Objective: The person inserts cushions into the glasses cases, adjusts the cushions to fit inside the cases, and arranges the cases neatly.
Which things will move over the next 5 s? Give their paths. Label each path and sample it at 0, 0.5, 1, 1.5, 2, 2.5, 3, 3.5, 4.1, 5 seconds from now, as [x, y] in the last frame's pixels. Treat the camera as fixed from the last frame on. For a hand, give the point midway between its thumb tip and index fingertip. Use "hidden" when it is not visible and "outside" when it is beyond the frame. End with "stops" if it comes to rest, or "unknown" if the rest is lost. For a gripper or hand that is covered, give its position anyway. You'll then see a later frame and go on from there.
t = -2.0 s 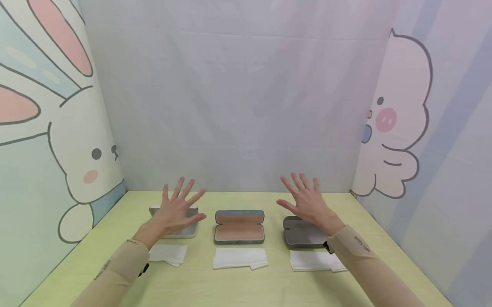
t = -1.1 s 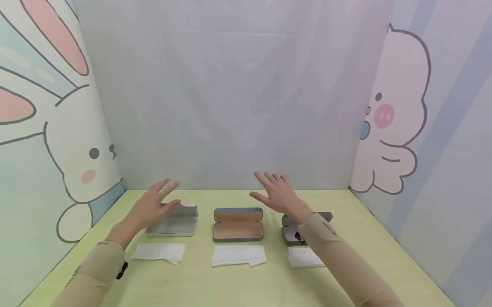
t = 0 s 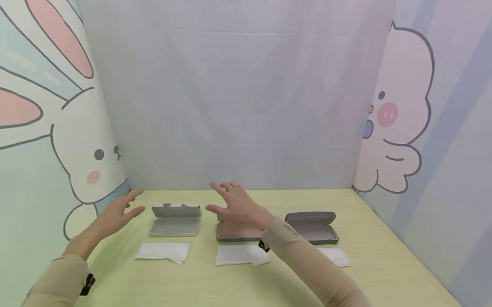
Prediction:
left hand: [139, 202] [131, 217] [132, 240] [134, 252] [138, 252] [141, 251] [144, 252] [143, 256] [140, 257] [142, 249]
right hand: [207, 198] [191, 208] [186, 233] [183, 252] [182, 254] [182, 254] [182, 257] [181, 262] [180, 261] [183, 248]

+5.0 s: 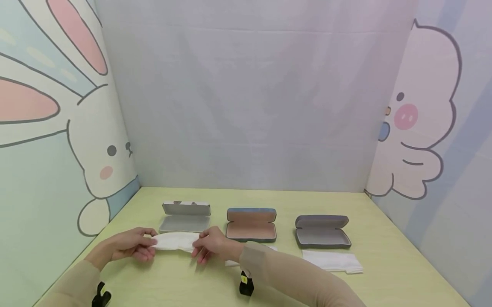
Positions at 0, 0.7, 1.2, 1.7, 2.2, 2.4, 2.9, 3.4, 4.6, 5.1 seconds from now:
folded white cloth cushion: [176, 241] [179, 232] [182, 223] stops
left hand: [153, 245] [157, 233] [160, 224] [163, 221] [167, 221] [167, 222] [168, 222] [164, 227] [162, 222] [162, 222]
right hand: [192, 247] [195, 236] [196, 228] [198, 227] [201, 229] [200, 230] [201, 229] [202, 231] [202, 224] [201, 224]

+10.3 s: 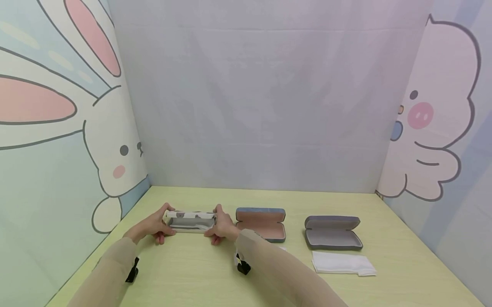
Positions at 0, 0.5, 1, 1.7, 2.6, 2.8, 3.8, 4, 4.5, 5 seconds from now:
folded white cloth cushion: [237, 258] [237, 258] [237, 258] [237, 258] [237, 258] [237, 258] [237, 258] [237, 258] [262, 256] [263, 256]
left hand: [172, 225] [173, 224] [172, 218] [204, 214] [222, 237] [225, 241] [235, 256] [237, 255] [240, 255] [241, 258]
right hand: [206, 227] [207, 227] [207, 215] [229, 205] [279, 230] [284, 237] [286, 258] stops

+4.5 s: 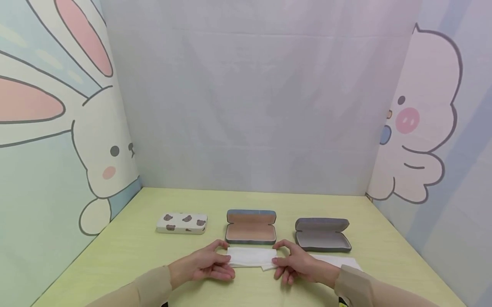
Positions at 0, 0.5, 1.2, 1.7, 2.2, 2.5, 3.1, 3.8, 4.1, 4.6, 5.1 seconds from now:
folded white cloth cushion: [251, 258] [252, 257] [252, 257] [252, 256] [253, 250] [253, 248] [253, 242] [251, 232] stops
left hand: [229, 256] [231, 260] [231, 263] [229, 260] [231, 255] [229, 252] [229, 246] [229, 236] stops
right hand: [273, 259] [272, 260] [272, 263] [274, 261] [275, 256] [276, 253] [276, 246] [274, 235] stops

